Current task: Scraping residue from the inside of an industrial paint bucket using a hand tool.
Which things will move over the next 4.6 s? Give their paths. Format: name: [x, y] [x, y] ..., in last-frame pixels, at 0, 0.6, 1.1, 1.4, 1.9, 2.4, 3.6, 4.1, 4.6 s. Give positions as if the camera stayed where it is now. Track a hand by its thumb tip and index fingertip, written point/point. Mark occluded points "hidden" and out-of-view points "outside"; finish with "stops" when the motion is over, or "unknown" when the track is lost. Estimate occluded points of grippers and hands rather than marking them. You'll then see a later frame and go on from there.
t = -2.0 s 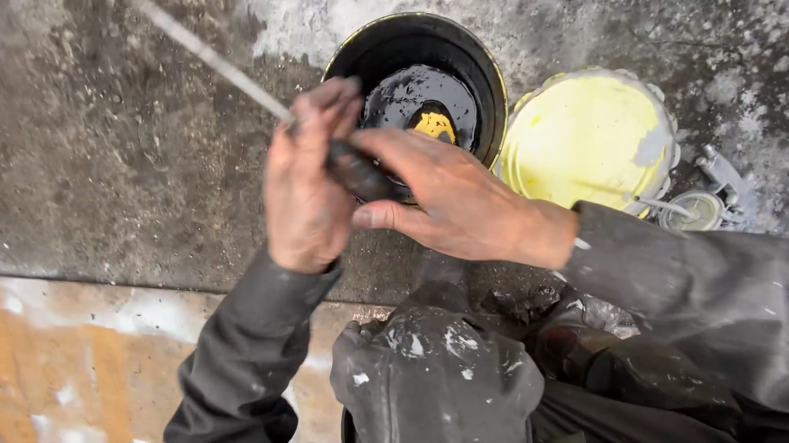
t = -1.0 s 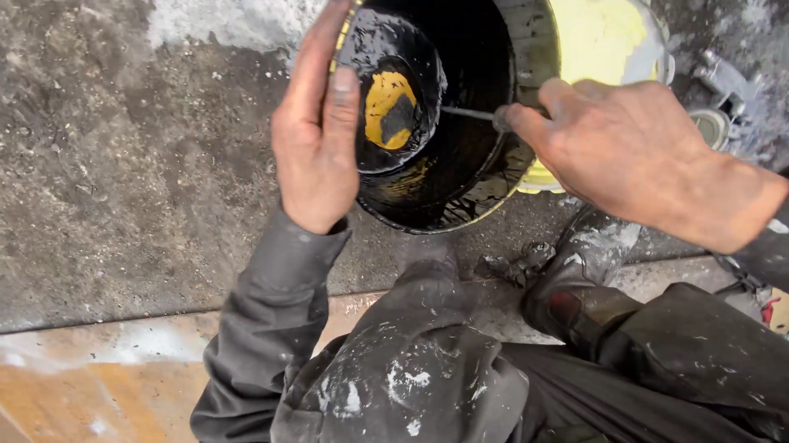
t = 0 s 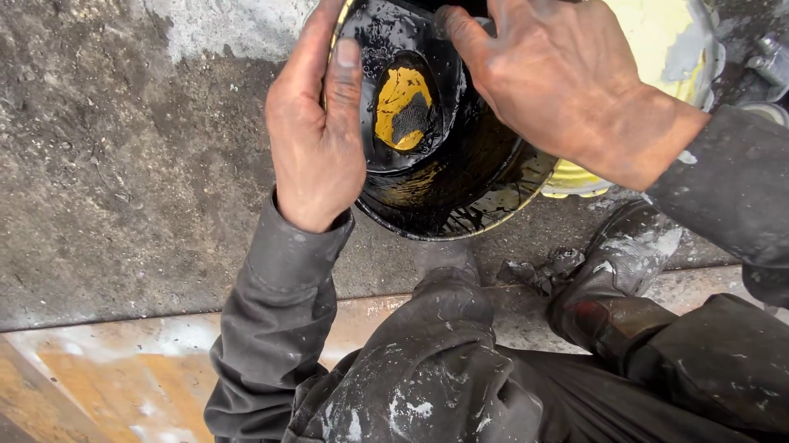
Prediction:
metal paint bucket with black residue: [438, 108] [437, 112] [448, 106] [449, 106] [460, 104] [480, 92] [504, 50] [509, 40] [505, 45]
black-handled screwdriver: [444, 22] [440, 12] [451, 8] [458, 14] [461, 20] [459, 29] [411, 100] [402, 73] [437, 126]
left hand: [351, 57]/outside [381, 43]/outside [380, 26]/outside [377, 21]/outside [396, 31]/outside [392, 33]/outside outside outside outside
right hand: [476, 31]/[456, 2] [474, 26]/[472, 9] [476, 35]/[473, 2] [495, 26]/[497, 16] [483, 50]/[495, 24] [492, 56]/[495, 34] [444, 125]/[430, 127] [415, 96]/[429, 96] [477, 153]/[449, 107]

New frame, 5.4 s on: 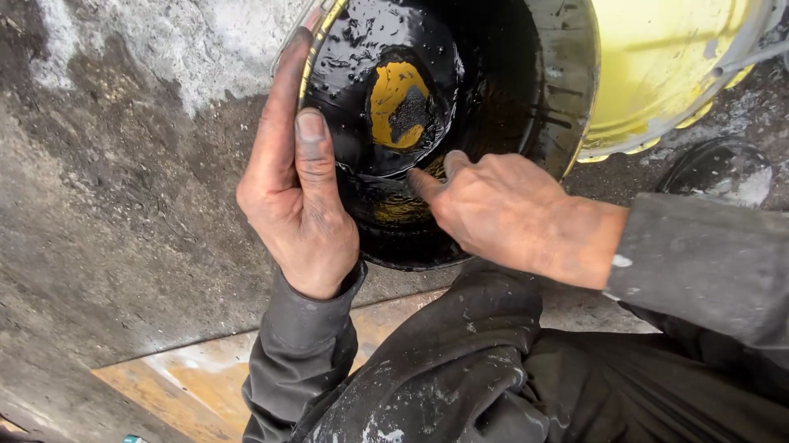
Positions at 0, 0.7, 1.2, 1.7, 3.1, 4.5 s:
metal paint bucket with black residue: [446, 108] [430, 124] [430, 130] [431, 149] [434, 169] [454, 188]
black-handled screwdriver: [409, 182] [422, 187] [456, 183] [474, 122] [498, 95] [500, 159]
left hand: [317, 125]/[297, 58] [315, 165]/[292, 108] [327, 165]/[306, 109] [357, 183]/[338, 127] [373, 190]/[350, 132] [384, 217]/[360, 166]
right hand: [453, 206]/[428, 172] [476, 205]/[440, 182] [510, 195]/[467, 165] [523, 141]/[486, 91] [533, 111]/[532, 85] [537, 180]/[514, 142]

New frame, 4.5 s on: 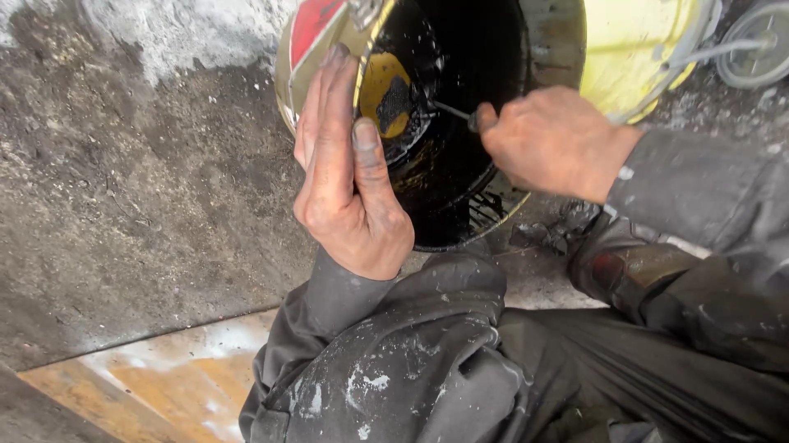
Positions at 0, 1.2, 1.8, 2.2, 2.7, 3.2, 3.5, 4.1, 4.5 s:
metal paint bucket with black residue: [444, 98] [442, 66] [481, 61] [473, 51] [438, 30] [425, 36] [418, 47] [423, 58] [458, 47]
black-handled screwdriver: [475, 121] [424, 158] [380, 134] [413, 107] [410, 7] outside outside outside outside
left hand: [375, 128]/[354, 71] [311, 106]/[286, 53] [352, 118]/[334, 56] [340, 97]/[316, 36] [296, 36]/outside [276, 21]/outside [272, 18]/outside [339, 15]/outside [390, 12]/outside
right hand: [509, 139]/[488, 106] [475, 173]/[429, 136] [421, 165]/[389, 119] [454, 133]/[424, 94] [460, 38]/outside [436, 10]/outside outside [426, 39]/[429, 18] [406, 44]/[426, 58]

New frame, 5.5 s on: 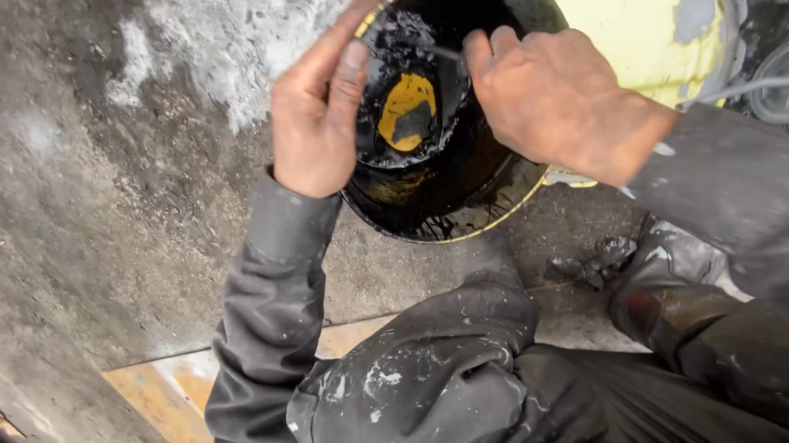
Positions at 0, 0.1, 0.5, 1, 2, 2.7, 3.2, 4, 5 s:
metal paint bucket with black residue: [454, 108] [457, 106] [452, 113] [454, 116] [451, 112] [447, 119] [445, 129] [443, 128] [441, 136]
black-handled screwdriver: [464, 59] [457, 54] [449, 61] [441, 96] [456, 77] [473, 102] [473, 63] [483, 71] [482, 87]
left hand: [361, 53]/[361, 3] [381, 54]/[386, 1] [387, 68]/[394, 19] [384, 79]/[386, 32] [368, 89]/[363, 41] [372, 98]/[361, 49] [381, 106]/[374, 61] [392, 98]/[391, 50] [402, 105]/[393, 58]
right hand: [507, 75]/[504, 60] [492, 66]/[488, 37] [473, 72]/[481, 57] [467, 108]/[470, 88] [476, 94]/[490, 80] [509, 119]/[522, 118] [496, 88]/[517, 102] [520, 89]/[530, 87] [507, 98]/[516, 78]

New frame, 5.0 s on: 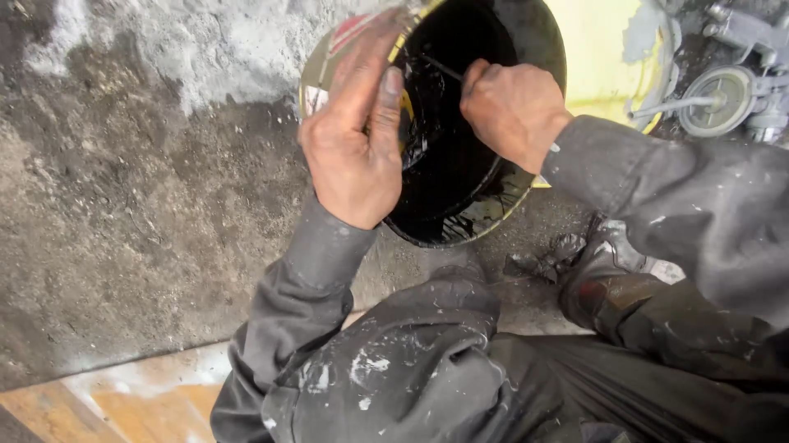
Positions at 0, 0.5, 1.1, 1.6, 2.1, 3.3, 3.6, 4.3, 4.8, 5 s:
metal paint bucket with black residue: [441, 113] [440, 110] [440, 115] [438, 119] [430, 132] [422, 97] [424, 95] [420, 113] [411, 106] [407, 104]
black-handled screwdriver: [462, 80] [459, 141] [471, 127] [476, 144] [461, 153] [439, 82] [423, 79] [388, 132] [412, 87] [411, 100]
left hand: [403, 77]/[398, 24] [388, 76]/[388, 19] [384, 80]/[384, 30] [415, 100]/[414, 54] [396, 117]/[392, 74] [331, 90]/[324, 42] [337, 98]/[331, 52] [326, 92]/[325, 47] [309, 89]/[307, 33] [310, 93]/[311, 36]
right hand: [487, 92]/[495, 74] [484, 146]/[494, 142] [506, 143]/[523, 148] [511, 163]/[507, 159] [482, 161]/[484, 151] [439, 99]/[441, 111] [432, 98]/[436, 103] [408, 144]/[414, 137] [418, 102]/[428, 108] [419, 113]/[433, 115]

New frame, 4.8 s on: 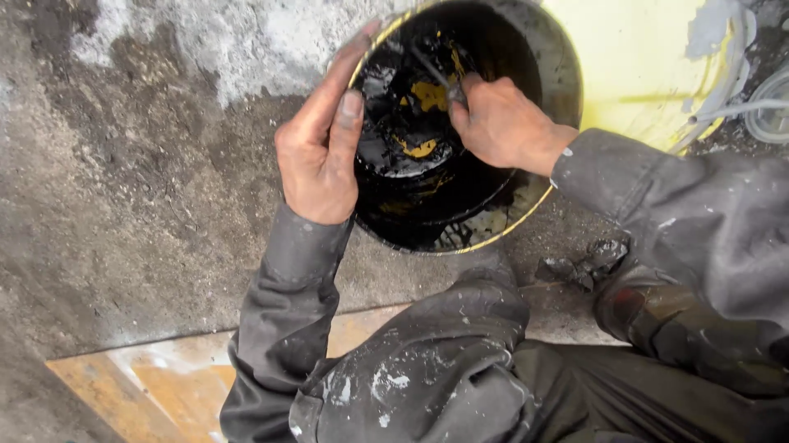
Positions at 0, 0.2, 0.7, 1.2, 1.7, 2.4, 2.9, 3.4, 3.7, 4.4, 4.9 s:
metal paint bucket with black residue: [461, 123] [459, 123] [464, 142] [470, 139] [464, 134] [488, 147] [485, 139] [490, 153] [488, 143] [504, 133] [498, 145]
black-handled screwdriver: [454, 92] [452, 105] [444, 133] [461, 70] [477, 86] hidden hidden hidden [494, 78] hidden hidden
left hand: [360, 106]/[361, 51] [363, 111]/[366, 55] [370, 119]/[368, 70] [395, 112]/[400, 60] [401, 108]/[400, 49] [445, 121]/[452, 65] [440, 102]/[446, 52] [444, 122]/[452, 75] [431, 104]/[441, 54] [472, 85]/[482, 37] [500, 77]/[505, 30]
right hand: [460, 108]/[469, 113] [459, 119]/[473, 119] [466, 148]/[467, 114] [488, 81]/[495, 74] [521, 87]/[526, 81] [517, 77]/[532, 63] [533, 93]/[537, 98] [519, 93]/[521, 70] [523, 85]/[533, 80] [535, 63]/[538, 22] [536, 65]/[548, 30]

